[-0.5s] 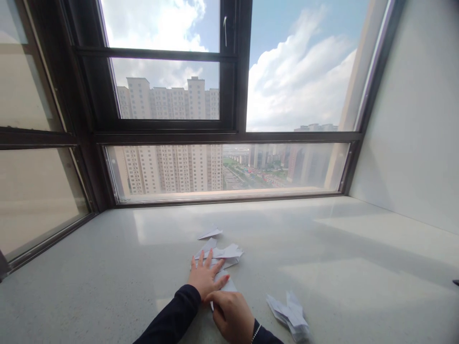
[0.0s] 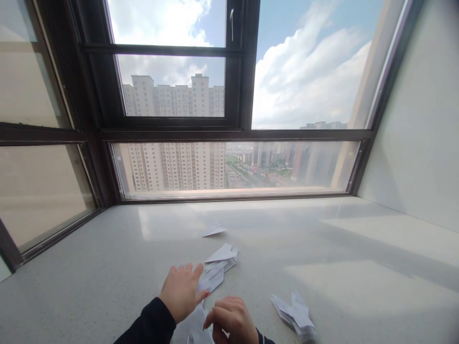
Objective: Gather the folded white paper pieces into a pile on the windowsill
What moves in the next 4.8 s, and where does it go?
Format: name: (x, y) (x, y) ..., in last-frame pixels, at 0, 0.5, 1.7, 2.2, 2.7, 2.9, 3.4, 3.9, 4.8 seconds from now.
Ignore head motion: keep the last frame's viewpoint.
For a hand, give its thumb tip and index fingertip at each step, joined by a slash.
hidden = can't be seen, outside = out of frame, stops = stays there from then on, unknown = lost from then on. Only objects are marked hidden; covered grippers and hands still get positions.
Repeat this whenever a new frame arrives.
bunch of folded white paper pieces: (207, 291) (207, 291) (192, 299) (206, 289) (213, 287) (214, 290) (210, 284) (210, 287) (212, 292)
stack of long angular folded white papers: (295, 314) (295, 314) (290, 313) (232, 299) (231, 294) (228, 293) (234, 299) (228, 301) (231, 304)
triangular folded white paper: (214, 232) (218, 231) (200, 269) (204, 261) (209, 264) hidden hidden hidden hidden
left hand: (207, 293)/(203, 274) (227, 244)/(223, 237) outside/(201, 282) (204, 282)/(202, 261) (224, 322)/(213, 276) (224, 328)/(217, 277) (195, 283)/(197, 267) (206, 285)/(206, 270) (197, 288)/(199, 267)
right hand: (216, 324)/(207, 334) (219, 319)/(212, 327) (286, 316)/(280, 268) (225, 281)/(228, 256) (224, 304)/(223, 263) (226, 325)/(222, 268) (234, 274)/(235, 261) (236, 268)/(227, 265) (232, 268)/(232, 255)

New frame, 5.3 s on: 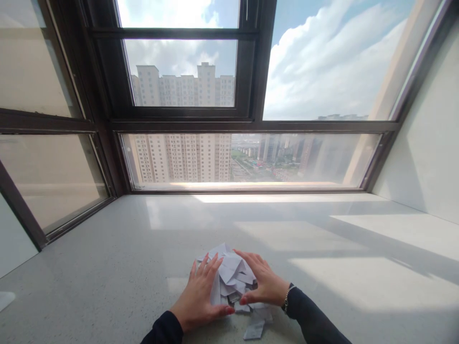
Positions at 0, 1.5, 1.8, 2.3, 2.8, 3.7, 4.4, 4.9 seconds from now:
bunch of folded white paper pieces: (229, 277) (227, 275) (227, 278) (223, 274) (225, 273) (223, 285) stops
left hand: (232, 312)/(225, 262) (222, 297)/(220, 261) (213, 302)/(222, 261) (193, 284)/(208, 254) (201, 283)/(212, 250) (201, 273)/(205, 258) (194, 269)/(203, 270) (203, 271)/(210, 266)
right hand: (240, 301)/(234, 254) (235, 292)/(234, 257) (245, 270)/(238, 255) (240, 289)/(232, 257) (244, 260)/(241, 252) (236, 269)/(233, 264) (240, 293)/(232, 278) (242, 260)/(243, 269)

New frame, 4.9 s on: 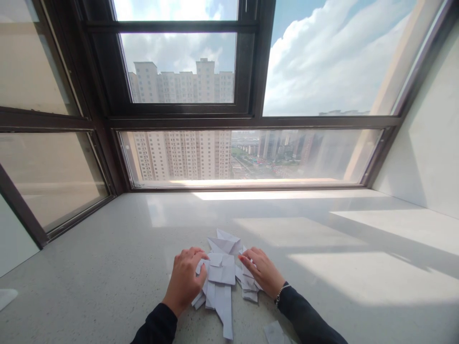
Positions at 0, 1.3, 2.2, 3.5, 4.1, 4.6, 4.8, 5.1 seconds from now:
bunch of folded white paper pieces: (222, 278) (227, 282) (227, 279) (231, 289) (231, 294) stops
left hand: (203, 267)/(210, 262) (214, 279)/(224, 273) (221, 281)/(227, 274) (228, 288)/(226, 261) (222, 275)/(217, 245) (208, 268)/(212, 248) (209, 267)/(212, 247) (209, 266)/(206, 239)
right hand: (242, 256)/(243, 265) (235, 274)/(235, 246) (252, 245)/(253, 233) (239, 260)/(238, 246) (239, 263)/(230, 251) (248, 277)/(244, 267) outside/(262, 319) outside

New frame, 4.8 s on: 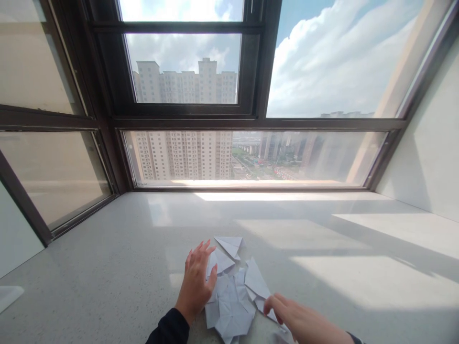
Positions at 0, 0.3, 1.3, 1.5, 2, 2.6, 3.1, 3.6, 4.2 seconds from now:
bunch of folded white paper pieces: (232, 295) (232, 295) (223, 287) (207, 280) (170, 259) (164, 257) stops
triangular folded white paper: (230, 246) (230, 246) (230, 246) (222, 239) (216, 239) (216, 236) (156, 243) hidden hidden
left hand: (213, 269)/(216, 249) (213, 267)/(210, 240) (255, 309)/(247, 273) (227, 288)/(225, 263) (183, 258)/(186, 243) (222, 250)/(224, 236) (168, 241)/(169, 239) (185, 233)/(181, 231) (164, 246)/(167, 235)
right hand: outside/(266, 322) outside (260, 254)/(255, 247) (254, 258)/(249, 252) (252, 261)/(246, 254) (252, 261)/(246, 255) (250, 262)/(243, 256) stops

